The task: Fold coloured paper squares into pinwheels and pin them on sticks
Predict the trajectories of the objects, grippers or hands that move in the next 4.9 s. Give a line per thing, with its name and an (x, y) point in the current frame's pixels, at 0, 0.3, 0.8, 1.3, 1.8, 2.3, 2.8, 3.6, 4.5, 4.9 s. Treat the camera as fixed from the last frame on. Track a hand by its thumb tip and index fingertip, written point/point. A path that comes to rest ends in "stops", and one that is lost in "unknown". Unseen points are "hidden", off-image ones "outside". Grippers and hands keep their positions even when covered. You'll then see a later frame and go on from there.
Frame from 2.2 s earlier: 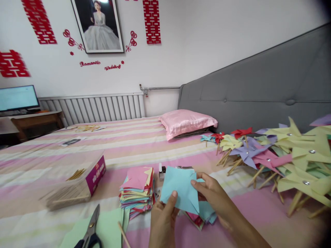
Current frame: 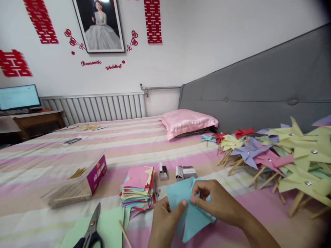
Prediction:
light blue paper square: (188, 206) (189, 206) (188, 206) (188, 205) (174, 197) (172, 196) (174, 196) (177, 194) (177, 194) (180, 196)
left hand: (186, 199)/(187, 202) (188, 201)/(187, 203) (190, 201)/(189, 197) (186, 200)/(183, 202) (172, 192)/(168, 189) (172, 192)/(166, 185) (177, 188)/(172, 182) (179, 191)/(177, 194) (180, 191)/(177, 191) (183, 192)/(180, 189)
right hand: (193, 199)/(195, 203) (192, 199)/(195, 203) (192, 198)/(188, 187) (191, 187)/(186, 168) (198, 177)/(195, 174) (191, 207)/(182, 206) (184, 201)/(187, 205) (184, 191)/(190, 195) (183, 192)/(192, 192) (184, 190)/(187, 173)

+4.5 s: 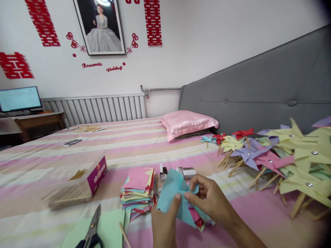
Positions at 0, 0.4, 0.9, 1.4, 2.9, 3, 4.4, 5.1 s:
light blue paper square: (178, 196) (181, 197) (191, 209) (194, 217) (172, 196) (172, 196) (175, 196) (181, 199)
left hand: (181, 192)/(178, 193) (184, 193)/(181, 190) (186, 198)/(189, 202) (195, 211)/(194, 214) (174, 190)/(169, 184) (174, 191)/(170, 187) (177, 193)/(176, 192) (183, 197)/(184, 197)
right hand: (184, 193)/(192, 193) (185, 191)/(188, 174) (195, 199)/(190, 178) (195, 210)/(187, 179) (179, 203)/(182, 206) (178, 200)/(182, 202) (185, 191)/(189, 192) (189, 191)/(184, 192)

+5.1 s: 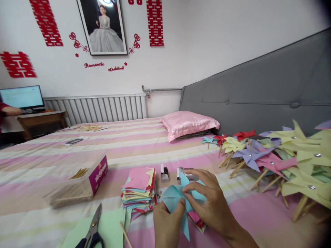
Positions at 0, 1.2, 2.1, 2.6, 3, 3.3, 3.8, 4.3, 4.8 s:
light blue paper square: (182, 199) (181, 195) (185, 199) (186, 200) (184, 198) (186, 199) (186, 199) (173, 193) (186, 195)
left hand: (185, 197)/(185, 198) (185, 200)/(187, 201) (191, 203)/(191, 214) (189, 199)/(188, 209) (187, 197)/(188, 205) (190, 199)/(191, 206) (189, 199)/(190, 206) (175, 190)/(172, 186) (188, 195)/(187, 194)
right hand: (190, 191)/(185, 192) (187, 198)/(186, 201) (194, 198)/(194, 205) (193, 189)/(192, 192) (189, 199)/(183, 173) (187, 196)/(184, 175) (189, 194)/(185, 177) (185, 199)/(180, 192) (187, 191)/(186, 193)

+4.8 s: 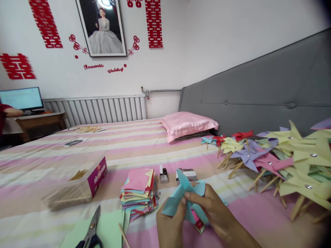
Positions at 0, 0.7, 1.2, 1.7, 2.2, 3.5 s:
light blue paper square: (184, 196) (195, 211) (193, 211) (169, 198) (171, 198) (177, 193)
left hand: (186, 195)/(186, 195) (195, 211)/(193, 216) (190, 207)/(187, 214) (168, 195)/(165, 198) (173, 197)/(171, 199) (179, 196)/(182, 199)
right hand: (185, 191)/(184, 194) (197, 211)/(199, 209) (191, 211)/(192, 205) (190, 203)/(184, 196) (178, 216)/(177, 217) (178, 198)/(185, 206)

